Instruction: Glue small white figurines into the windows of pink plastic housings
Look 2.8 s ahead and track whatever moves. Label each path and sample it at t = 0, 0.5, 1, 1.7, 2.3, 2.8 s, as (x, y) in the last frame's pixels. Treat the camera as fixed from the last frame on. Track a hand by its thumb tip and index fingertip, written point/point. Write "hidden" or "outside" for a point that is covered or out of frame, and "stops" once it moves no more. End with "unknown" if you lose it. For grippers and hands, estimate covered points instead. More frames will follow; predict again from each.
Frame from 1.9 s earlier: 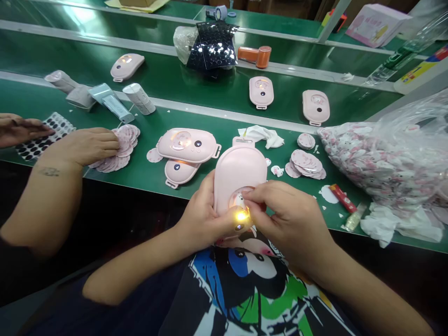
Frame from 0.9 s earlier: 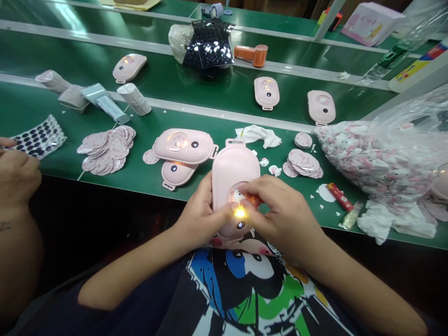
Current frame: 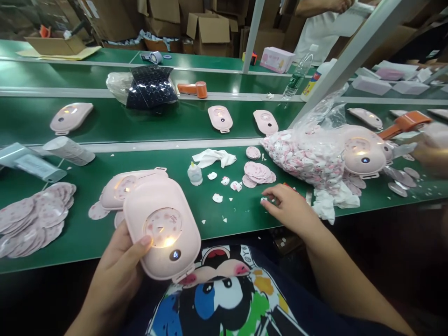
pink plastic housing: (162, 229) (170, 236) (197, 230) (204, 227) (197, 227) (199, 229)
small white figurine: (218, 198) hidden hidden (191, 239) (193, 238) (194, 244)
left hand: (156, 229)/(149, 208) (158, 240)/(152, 212) (187, 240)/(183, 205) (195, 243)/(191, 207) (187, 246)/(177, 209) (188, 251)/(181, 212)
right hand: (263, 201)/(261, 198) (219, 201)/(209, 197) (217, 245)/(206, 252) (211, 239)/(202, 232) (214, 236)/(215, 187) (216, 241)/(217, 190)

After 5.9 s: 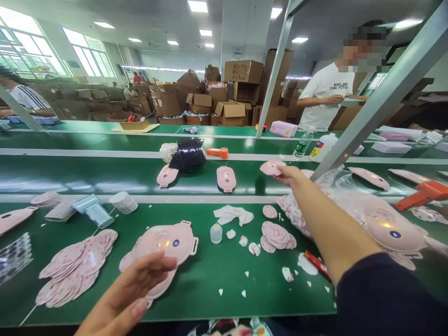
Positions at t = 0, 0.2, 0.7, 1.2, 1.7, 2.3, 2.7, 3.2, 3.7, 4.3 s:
pink plastic housing: (272, 168) (279, 167) (232, 287) (160, 320) (167, 305) (169, 299) (196, 297) (201, 303) stops
small glue bottle with yellow nozzle: (216, 232) (216, 232) (216, 232) (216, 232) (216, 232) (232, 245) (248, 325) (251, 330) (253, 334) (255, 334)
left hand: (151, 291)/(164, 262) (192, 296)/(207, 265) (214, 302)/(209, 258) outside/(155, 290) (165, 311)/(162, 286) (176, 324)/(165, 284) (195, 332)/(185, 284) outside/(190, 290) outside/(191, 291) outside/(191, 291)
right hand: (270, 160)/(270, 162) (281, 179)/(282, 179) (260, 283)/(259, 282) (245, 245)/(247, 235) (231, 245)/(233, 220) (224, 256)/(224, 235) outside/(238, 306) outside/(241, 306) outside/(245, 310) outside/(248, 310)

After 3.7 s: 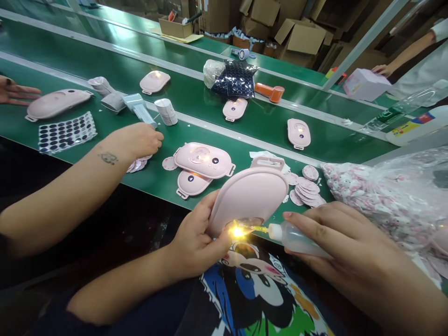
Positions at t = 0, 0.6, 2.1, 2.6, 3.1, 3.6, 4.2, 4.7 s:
pink plastic housing: (248, 202) (251, 201) (215, 178) (199, 180) (209, 178) (212, 181) (232, 204) (246, 214)
small white figurine: (262, 174) (262, 174) (262, 174) (265, 176) (269, 178) (282, 209) (254, 227) (247, 220)
small glue bottle with yellow nozzle: (300, 239) (301, 240) (330, 184) (257, 165) stops
left hand: (232, 228)/(232, 191) (233, 231)/(234, 192) (217, 199)/(205, 171) (209, 200)/(190, 171) (216, 196)/(199, 173) (221, 198)/(202, 178) (228, 218)/(219, 189) (241, 236)/(235, 194)
right hand: (293, 250)/(286, 223) (297, 246)/(288, 224) (311, 191)/(313, 174) (248, 172)/(255, 155) (269, 181)/(265, 180) (282, 220)/(273, 198) (258, 235)/(256, 227) (259, 232)/(255, 232)

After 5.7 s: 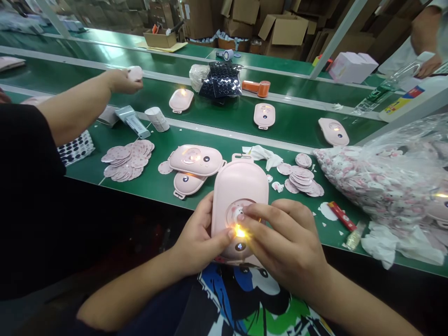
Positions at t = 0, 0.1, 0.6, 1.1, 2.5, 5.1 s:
pink plastic housing: (239, 207) (239, 207) (234, 203) (236, 203) (226, 198) (275, 115)
pink plastic housing: (265, 115) (265, 115) (265, 115) (265, 115) (265, 115) outside
small white figurine: (239, 213) (241, 212) (239, 211) (242, 208) (230, 210) hidden
left hand: (235, 229)/(227, 190) (235, 229)/(226, 189) (230, 227)/(219, 184) (234, 230)/(222, 185) (231, 216)/(220, 192) (278, 36)/(261, 43)
right hand: (250, 227)/(243, 222) (253, 225)/(248, 214) (246, 217)/(265, 171) (253, 211)/(264, 172) (238, 237)/(261, 178) (294, 213)/(291, 203)

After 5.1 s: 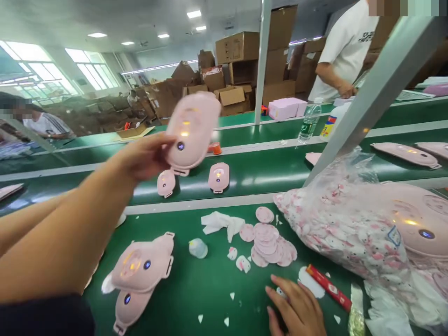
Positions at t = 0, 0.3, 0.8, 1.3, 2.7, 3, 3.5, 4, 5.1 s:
pink plastic housing: (192, 131) (45, 270) outside outside outside outside (167, 328) outside outside
small glue bottle with yellow nozzle: (198, 248) (198, 248) (200, 250) (190, 305) outside outside outside outside outside
left hand: (176, 154)/(176, 150) (72, 286)/(90, 239) outside/(115, 329) outside outside/(140, 330) outside/(144, 325) outside/(143, 331) outside outside
right hand: (277, 306)/(267, 292) (265, 301)/(254, 288) (205, 257)/(208, 231) (191, 308)/(202, 271) outside outside outside outside outside

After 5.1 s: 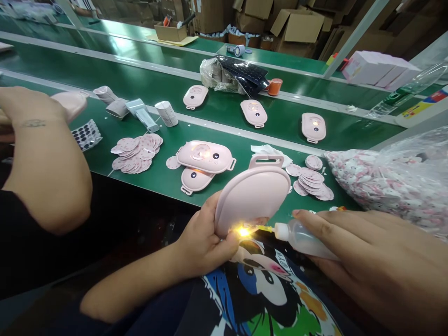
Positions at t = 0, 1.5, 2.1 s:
small glue bottle with yellow nozzle: (305, 239) (306, 242) (315, 240)
left hand: (233, 231)/(233, 192) (243, 234)/(237, 191) (248, 234)/(242, 191)
right hand: (313, 250)/(298, 220) (316, 260)/(299, 227) (326, 255)/(304, 221)

